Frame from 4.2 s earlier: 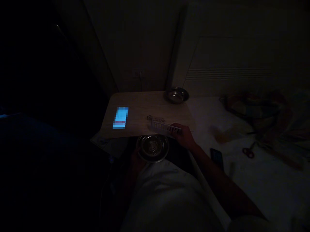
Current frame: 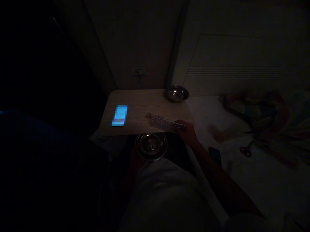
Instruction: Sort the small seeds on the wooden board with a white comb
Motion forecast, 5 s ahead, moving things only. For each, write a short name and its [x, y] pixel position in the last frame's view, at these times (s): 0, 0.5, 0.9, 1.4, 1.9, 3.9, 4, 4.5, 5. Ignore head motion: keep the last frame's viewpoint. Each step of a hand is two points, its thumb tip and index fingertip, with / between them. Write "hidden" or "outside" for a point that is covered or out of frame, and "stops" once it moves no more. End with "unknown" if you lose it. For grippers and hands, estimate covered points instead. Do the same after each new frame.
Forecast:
white comb: [167, 124] [164, 127] [172, 122] [173, 117] [156, 114] [176, 113] [176, 114] [179, 120] [178, 123]
steel bowl: [152, 145] [151, 145] [151, 145] [151, 145] [150, 146] [157, 146] stops
left hand: [139, 145]/[142, 142] [139, 145]/[142, 142] [139, 145]/[142, 142] [139, 145]/[142, 141] [139, 145]/[142, 141] [143, 145]/[145, 142] [144, 145]/[146, 142] [148, 147]/[147, 143] [149, 153]/[145, 146]
right hand: [174, 128]/[172, 126] [171, 130]/[169, 128] [176, 126]/[176, 124] [174, 123]/[173, 119] [160, 120]/[159, 116] [181, 116]/[181, 115] [181, 117]/[181, 116] [183, 121]/[184, 122] [182, 126]/[182, 125]

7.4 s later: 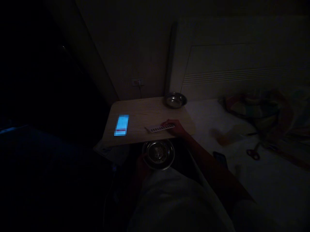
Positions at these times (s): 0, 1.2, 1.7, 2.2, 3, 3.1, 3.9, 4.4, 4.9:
white comb: [161, 129] [159, 125] [156, 127] [157, 126] [153, 126] [153, 128] [155, 129] [158, 128] [154, 131]
right hand: [165, 128]/[164, 127] [162, 129]/[163, 126] [158, 130]/[159, 127] [159, 131]/[160, 128] [156, 132]/[157, 128] [156, 133]/[157, 129] [158, 134]/[158, 131] [160, 134]/[161, 131] [158, 135]/[158, 131]

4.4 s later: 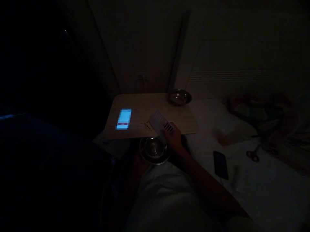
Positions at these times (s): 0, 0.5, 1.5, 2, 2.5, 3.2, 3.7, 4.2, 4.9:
white comb: [161, 124] [157, 126] [159, 125] [160, 122] [167, 127] [172, 127] [166, 129] [170, 126] [166, 127]
left hand: [143, 148]/[147, 144] [143, 148]/[147, 144] [143, 148]/[147, 144] [143, 147]/[145, 142] [142, 146]/[143, 140] [142, 146]/[146, 142] [142, 146]/[147, 142] [142, 146]/[145, 142] [141, 145]/[144, 140]
right hand: [163, 130]/[164, 127] [160, 131]/[161, 127] [162, 129]/[162, 126] [165, 126]/[163, 124] [171, 129]/[171, 126] [176, 129]/[177, 126] [169, 133]/[170, 130] [174, 129]/[174, 126] [171, 130]/[171, 127]

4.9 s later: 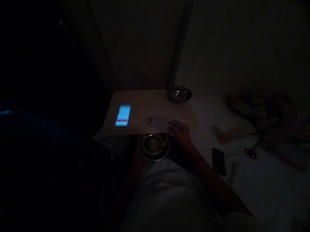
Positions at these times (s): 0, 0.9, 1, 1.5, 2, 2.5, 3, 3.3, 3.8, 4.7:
white comb: [166, 124] [167, 127] [166, 126] [165, 127] [164, 126] [161, 124] [164, 119] [162, 119] [158, 120] [148, 122]
steel bowl: [154, 146] [153, 146] [153, 146] [153, 145] [153, 146] [153, 146] [153, 146] [153, 146] [149, 146] [143, 147]
right hand: [170, 127]/[171, 124] [171, 129]/[172, 126] [170, 130]/[171, 127] [169, 130]/[170, 127] [168, 130]/[169, 127] [164, 127]/[165, 124] [168, 123]/[169, 120] [166, 124]/[167, 120] [161, 124]/[162, 121] [154, 124]/[149, 122]

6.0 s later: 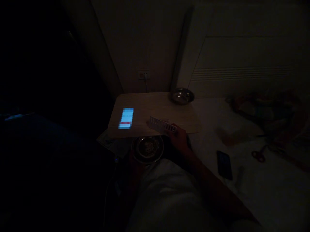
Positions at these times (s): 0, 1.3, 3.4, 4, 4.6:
white comb: [162, 127] [162, 129] [180, 123] [179, 123] [178, 121]
steel bowl: [147, 149] [148, 149] hidden [156, 150] [160, 149]
right hand: [167, 131]/[166, 127] [167, 132]/[166, 129] [185, 124]/[185, 121] [183, 123]/[183, 121] [182, 120]/[182, 118]

